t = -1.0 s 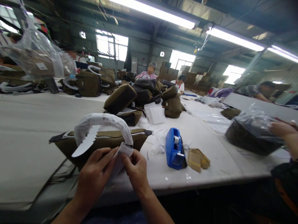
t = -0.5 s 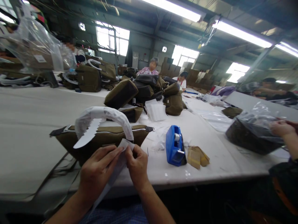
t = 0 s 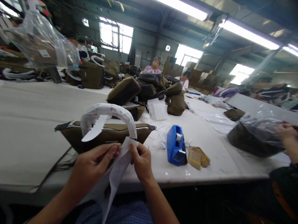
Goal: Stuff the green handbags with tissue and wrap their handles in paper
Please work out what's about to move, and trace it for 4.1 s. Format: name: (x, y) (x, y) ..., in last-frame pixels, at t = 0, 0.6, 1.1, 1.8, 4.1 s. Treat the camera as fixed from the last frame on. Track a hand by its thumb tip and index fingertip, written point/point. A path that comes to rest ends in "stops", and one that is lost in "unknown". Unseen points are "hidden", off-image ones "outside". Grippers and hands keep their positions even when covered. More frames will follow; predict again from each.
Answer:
white wrapping paper strip: (117, 171) (114, 178) (120, 167) (118, 169) (117, 165)
left hand: (117, 149)/(119, 145) (129, 153)/(130, 158) (128, 153)/(129, 154) (129, 153)/(127, 156) (128, 150)/(125, 151)
right hand: (130, 143)/(131, 155) (130, 145)/(134, 157) (116, 174)/(119, 169) (123, 168)/(120, 176) (170, 160)/(170, 163)

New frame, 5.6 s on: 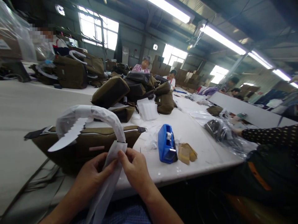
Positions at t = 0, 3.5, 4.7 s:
white wrapping paper strip: (107, 180) (104, 171) (106, 173)
left hand: (123, 159)/(118, 162) (100, 180)/(97, 169) unknown
right hand: (117, 152)/(112, 158) (113, 183)/(113, 189) (93, 176)/(96, 169)

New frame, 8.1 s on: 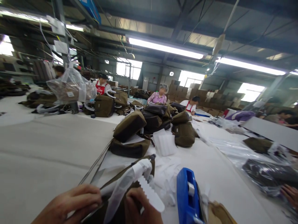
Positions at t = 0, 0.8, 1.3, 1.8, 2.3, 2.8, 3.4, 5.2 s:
olive green handbag: hidden (116, 195) (120, 203) (118, 211) (121, 207) (121, 205) (121, 204) (126, 193)

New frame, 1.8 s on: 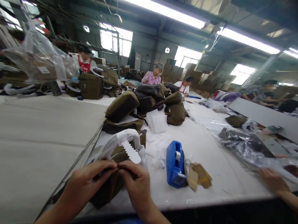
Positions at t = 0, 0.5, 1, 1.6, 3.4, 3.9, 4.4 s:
olive green handbag: (114, 174) (116, 171) (116, 170) (116, 169) (121, 162) (127, 160) (126, 159)
left hand: (115, 171)/(115, 167) (118, 169)/(118, 165) (118, 168)/(115, 167) (118, 167)/(115, 168) (100, 150)/(93, 142) (132, 155)/(134, 139) (135, 156)/(136, 142)
right hand: (120, 171)/(117, 166) (126, 165)/(120, 167) (124, 164)/(120, 167) (122, 164)/(120, 168) (147, 144)/(147, 133) (123, 157)/(124, 141) (124, 158)/(121, 141)

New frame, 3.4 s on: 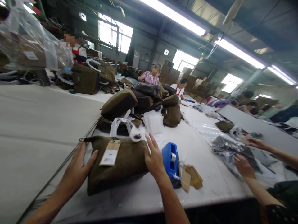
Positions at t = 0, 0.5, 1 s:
olive green handbag: (117, 163) (124, 161) (123, 160)
left hand: (95, 149)/(87, 140) (129, 155)/(132, 140) (132, 157)/(134, 143)
right hand: (145, 145)/(145, 134) (120, 157)/(121, 141) (120, 158)/(118, 141)

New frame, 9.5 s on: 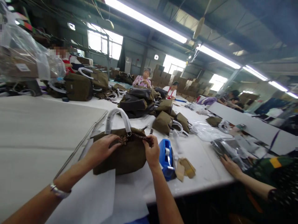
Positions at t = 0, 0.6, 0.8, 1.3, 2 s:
olive green handbag: (120, 152) (124, 158) (123, 159) (130, 160) (122, 158)
right hand: (144, 140)/(146, 138) (148, 152)/(149, 152) (149, 155)/(148, 156) (148, 153)/(150, 141) (142, 150)/(135, 151)

